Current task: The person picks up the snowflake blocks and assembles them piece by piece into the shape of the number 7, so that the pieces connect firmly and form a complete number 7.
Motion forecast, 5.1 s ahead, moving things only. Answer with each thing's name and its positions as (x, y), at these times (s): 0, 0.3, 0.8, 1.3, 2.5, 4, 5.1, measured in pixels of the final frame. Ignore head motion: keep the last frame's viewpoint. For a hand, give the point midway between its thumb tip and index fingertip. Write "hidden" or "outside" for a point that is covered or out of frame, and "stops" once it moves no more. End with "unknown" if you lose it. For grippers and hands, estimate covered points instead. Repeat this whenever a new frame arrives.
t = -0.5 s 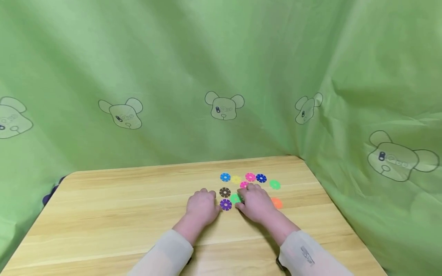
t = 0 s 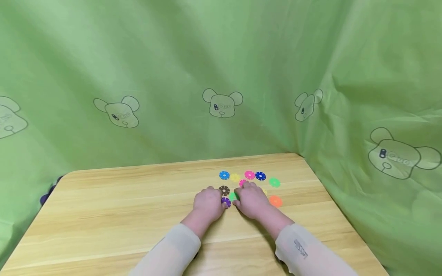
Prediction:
purple snowflake block: (226, 202) (225, 203) (225, 203) (225, 204) (211, 204) stops
green snowflake block: (233, 197) (233, 197) (234, 197) (235, 197) (235, 198) (224, 204) (221, 206)
left hand: (234, 200) (235, 202) (235, 203) (235, 204) (222, 203) stops
right hand: (245, 197) (245, 196) (245, 196) (245, 195) (246, 195) (237, 202) (235, 205)

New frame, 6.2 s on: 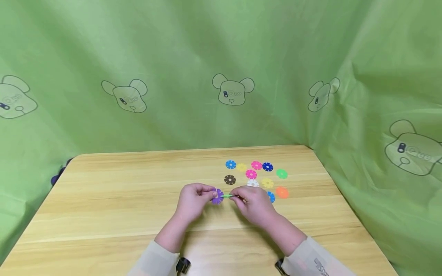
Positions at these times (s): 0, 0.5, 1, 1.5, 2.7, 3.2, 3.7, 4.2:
purple snowflake block: (218, 196) (217, 196) (218, 196) (219, 197) (212, 203) (209, 202) stops
green snowflake block: (228, 195) (227, 195) (227, 196) (226, 197) (225, 201) (222, 200) stops
left hand: (227, 192) (226, 191) (227, 191) (228, 192) (235, 201) (232, 199) stops
right hand: (241, 195) (241, 196) (241, 196) (240, 196) (237, 201) (246, 199) (259, 193) (259, 192)

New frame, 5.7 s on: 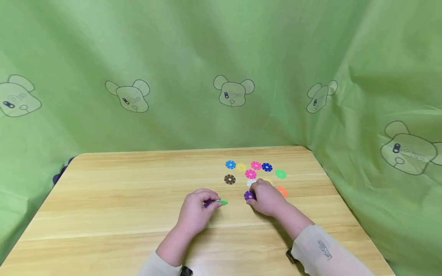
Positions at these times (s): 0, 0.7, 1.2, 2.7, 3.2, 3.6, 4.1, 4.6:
purple snowflake block: (249, 196) (248, 196) (248, 197) (238, 194) (237, 200) (236, 200) stops
right hand: (259, 196) (258, 194) (256, 196) (251, 192) (248, 195) stops

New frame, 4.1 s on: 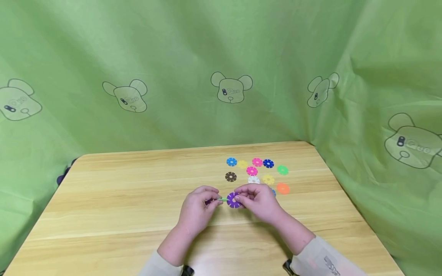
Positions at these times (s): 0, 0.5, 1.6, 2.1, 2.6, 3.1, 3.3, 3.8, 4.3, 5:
green snowflake block: (224, 200) (223, 200) (226, 200) (227, 198) (225, 200) (219, 199) (218, 199) (216, 199) (215, 199) (213, 199)
purple snowflake block: (233, 200) (233, 201) (232, 201) (235, 200) (233, 201) (227, 200) (226, 200) (224, 199) (222, 199) (220, 199)
right hand: (246, 195) (246, 195) (245, 195) (246, 194) (244, 195) (259, 187) (261, 188) (270, 182) (278, 179) (290, 182)

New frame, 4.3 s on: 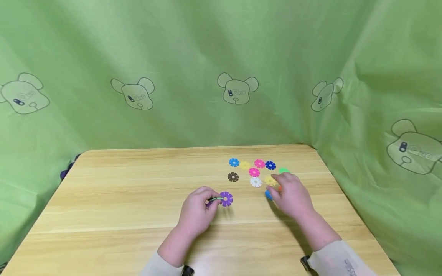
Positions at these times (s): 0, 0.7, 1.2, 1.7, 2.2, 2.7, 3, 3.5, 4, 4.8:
orange snowflake block: (286, 190) (286, 190) (283, 190) (282, 190) (283, 191) (282, 191) (280, 189) (273, 187) (270, 188) (260, 191)
right hand: (280, 181) (292, 184) (293, 189) (293, 191) (294, 190) (295, 187) (292, 187) (286, 183) (283, 186) (273, 189)

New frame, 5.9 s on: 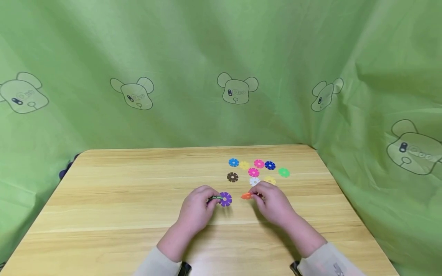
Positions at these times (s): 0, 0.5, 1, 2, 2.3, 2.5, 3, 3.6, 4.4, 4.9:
orange snowflake block: (247, 196) (244, 199) (243, 199) (242, 200) (241, 198) (240, 197) (241, 197) (241, 197) (235, 200) (232, 200)
left hand: (230, 197) (234, 198) (236, 197) (236, 197) (235, 195) (235, 194) (236, 193) (239, 197) stops
right hand: (261, 195) (257, 197) (256, 197) (253, 198) (253, 197) (253, 196) (252, 196) (252, 195) (252, 196) (267, 188)

